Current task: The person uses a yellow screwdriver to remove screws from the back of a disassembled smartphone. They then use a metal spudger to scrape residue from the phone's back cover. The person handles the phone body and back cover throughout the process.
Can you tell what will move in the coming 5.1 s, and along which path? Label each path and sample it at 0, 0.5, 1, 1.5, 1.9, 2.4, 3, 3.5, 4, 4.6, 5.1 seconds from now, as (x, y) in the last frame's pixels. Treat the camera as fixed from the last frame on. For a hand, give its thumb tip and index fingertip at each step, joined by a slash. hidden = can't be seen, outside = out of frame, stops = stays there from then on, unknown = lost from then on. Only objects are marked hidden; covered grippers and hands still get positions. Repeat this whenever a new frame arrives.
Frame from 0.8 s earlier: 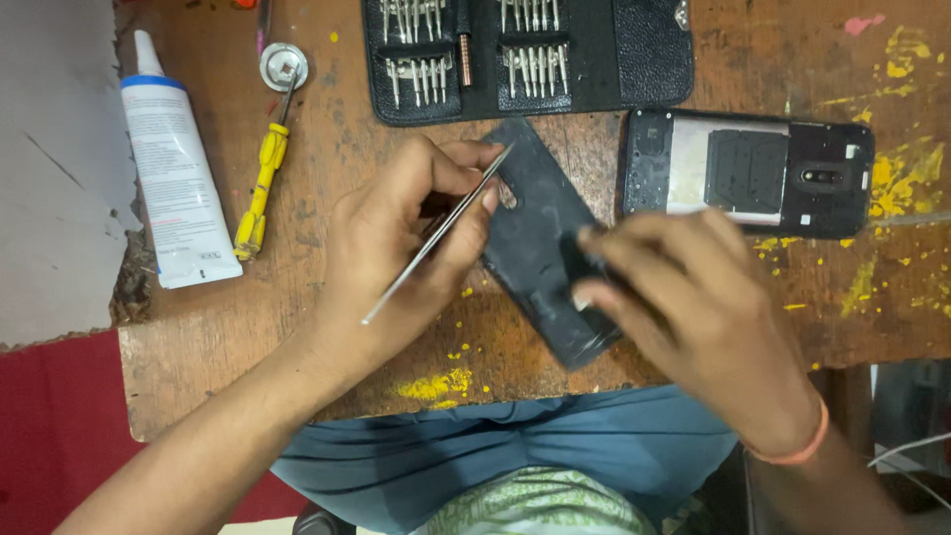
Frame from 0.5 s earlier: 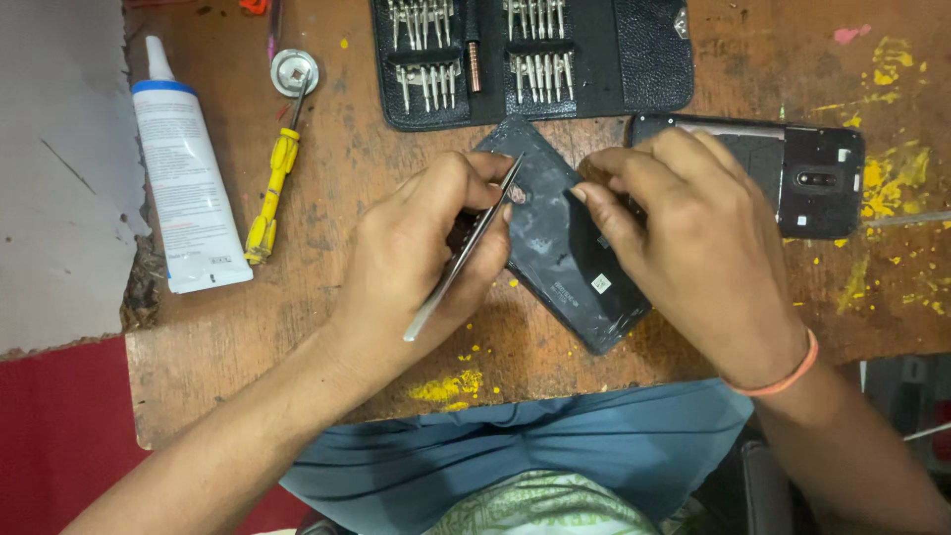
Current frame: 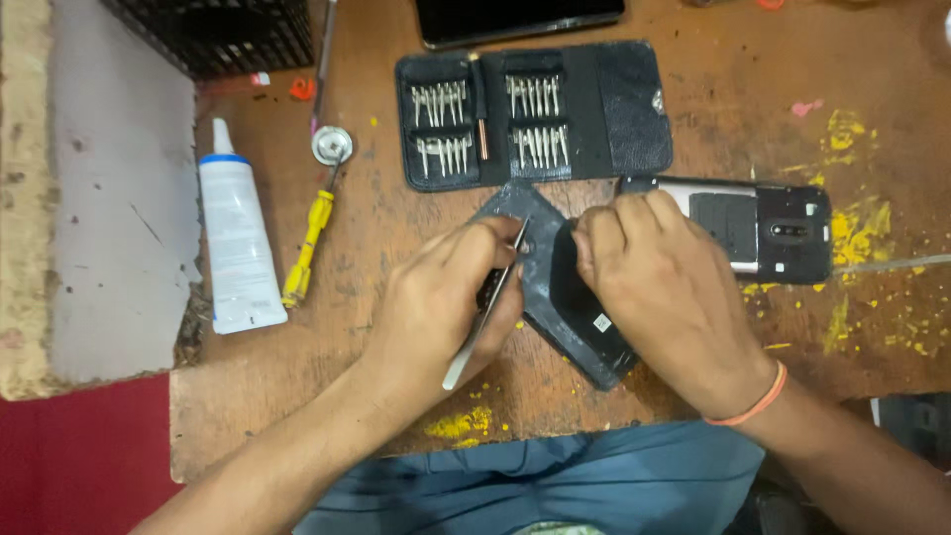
dark phone back cover: (557, 285) (553, 282) (568, 284) (556, 318) (550, 320) (556, 316) (564, 303) (549, 291) (557, 224) (556, 272) (522, 311)
metal tweezer-like spudger: (487, 303) (491, 312) (483, 302) (473, 295) (498, 319) (510, 320) (500, 340) hidden hidden hidden (483, 282)
left hand: (514, 283)/(504, 256) (512, 294)/(512, 260) (513, 284)/(506, 256) (507, 286)/(514, 258) (512, 313)/(544, 264) (518, 308)/(548, 244) (513, 306)/(533, 261) (493, 297)/(521, 267) (526, 288)/(528, 260) (499, 296)/(503, 266) (497, 290)/(511, 249)
right hand: (579, 242)/(601, 236) (586, 232)/(607, 223) (624, 204)/(641, 191) (589, 285)/(565, 236) (600, 311)/(574, 257) (596, 291)/(576, 241) (618, 288)/(585, 231) (609, 282)/(574, 233) (566, 258)/(572, 237) (586, 308)/(587, 282) (527, 394)/(550, 362)

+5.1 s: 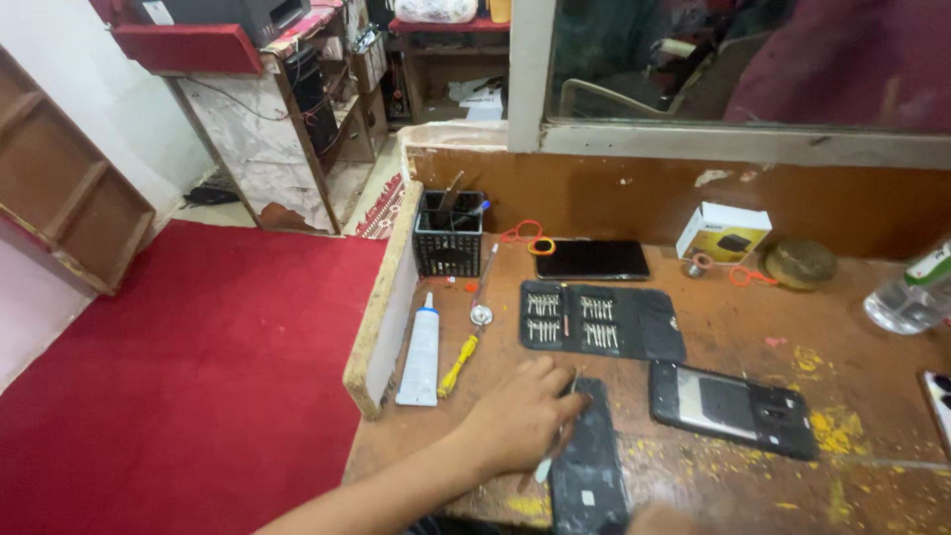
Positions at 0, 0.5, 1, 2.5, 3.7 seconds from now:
dark phone back cover: (585, 459) (585, 447) (591, 419) (572, 408) (572, 408)
metal tweezer-like spudger: (559, 428) (554, 418) (548, 406) (565, 379) (565, 379)
left hand: (569, 430)/(582, 402) (579, 413)/(589, 394) (586, 386)/(565, 377) outside (385, 374)/(346, 335)
right hand: (587, 517)/(606, 490) outside outside outside (672, 505)/(678, 512)

